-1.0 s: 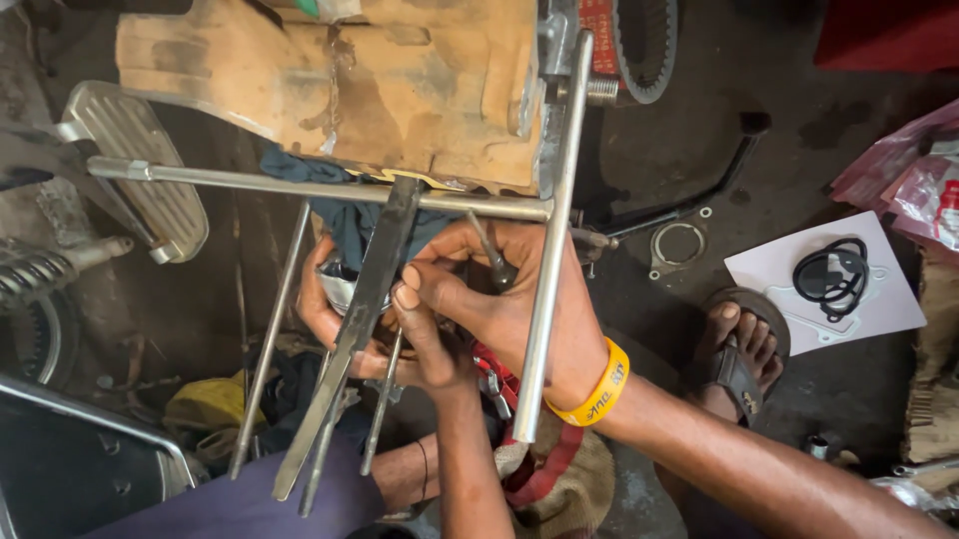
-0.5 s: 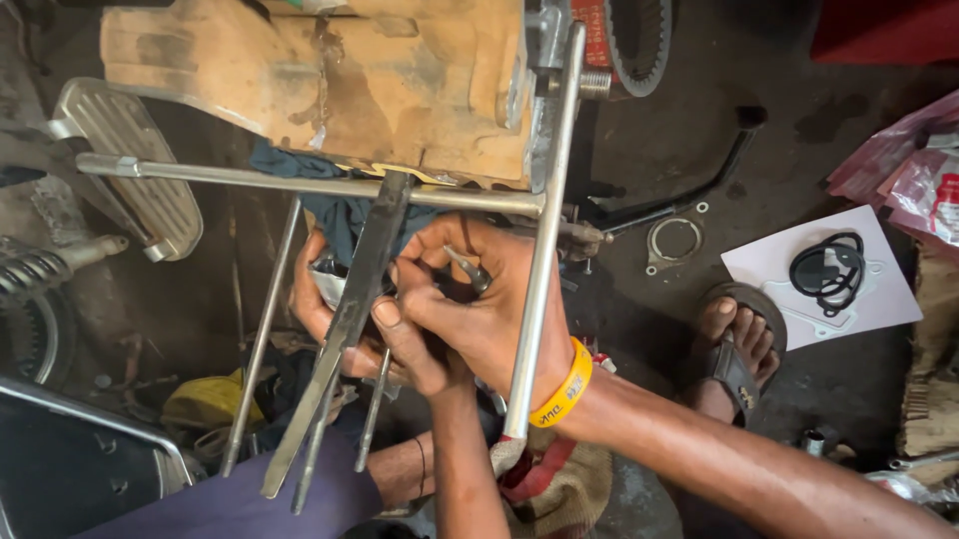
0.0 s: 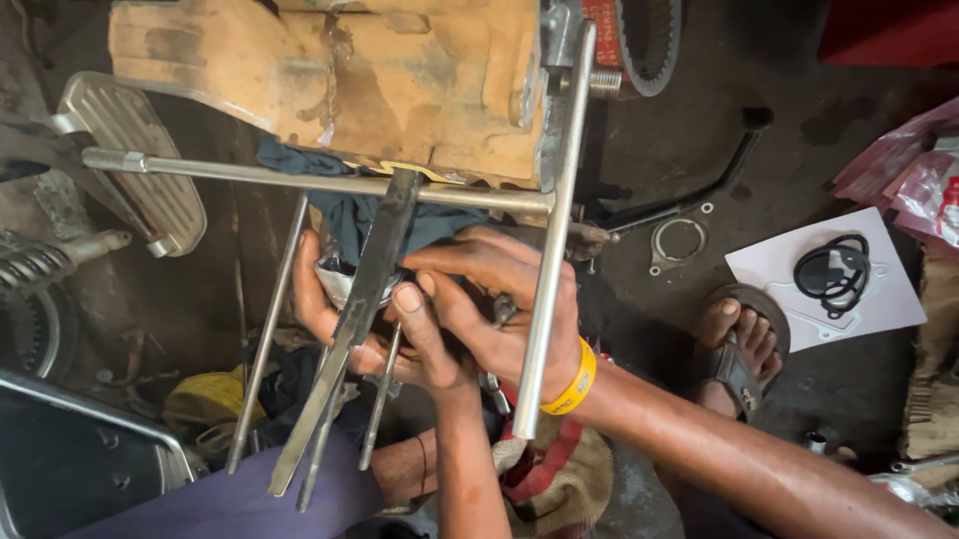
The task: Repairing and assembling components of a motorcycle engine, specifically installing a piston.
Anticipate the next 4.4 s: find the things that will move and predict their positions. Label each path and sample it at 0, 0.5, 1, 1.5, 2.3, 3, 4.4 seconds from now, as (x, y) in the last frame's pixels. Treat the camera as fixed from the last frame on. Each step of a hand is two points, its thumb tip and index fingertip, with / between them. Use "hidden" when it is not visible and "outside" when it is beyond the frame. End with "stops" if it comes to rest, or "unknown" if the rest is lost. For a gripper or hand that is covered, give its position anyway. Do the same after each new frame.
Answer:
small metal pick tool: (502, 310) (476, 288) (448, 264) (422, 267) hidden hidden (427, 244)
silver piston: (345, 284) (345, 284) (345, 288) (343, 290) (404, 239) (394, 211) (364, 235)
left hand: (404, 288)/(315, 253) (400, 258)/(329, 248) (403, 268)/(332, 258) (410, 275)/(380, 261) (464, 340)/(488, 337) (463, 368)/(495, 404) (472, 271)/(448, 249)
right hand: (433, 280)/(419, 254) (475, 292)/(422, 257) (489, 317)/(461, 245) (468, 294)/(438, 265) (465, 332)/(444, 290) (439, 336)/(442, 287) (473, 245)/(451, 231)

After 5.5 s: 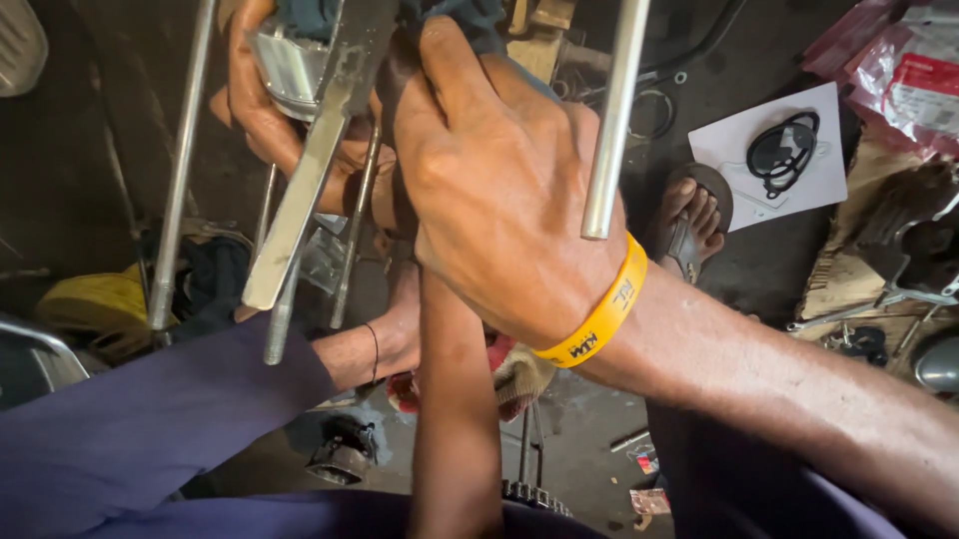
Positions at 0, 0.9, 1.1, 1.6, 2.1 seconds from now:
small metal pick tool: hidden hidden (433, 75) (477, 82) (472, 96)
silver piston: (297, 72) (288, 83) (291, 82) (261, 86) (266, 84)
left hand: (394, 174)/(376, 148) (407, 133)/(383, 93) (407, 133)/(382, 92) (405, 145)/(380, 105) (387, 164)/(377, 115)
right hand: (437, 158)/(414, 88) (440, 159)/(410, 65) (462, 113)/(441, 64) (406, 83)/(415, 68) (414, 92)/(406, 81)

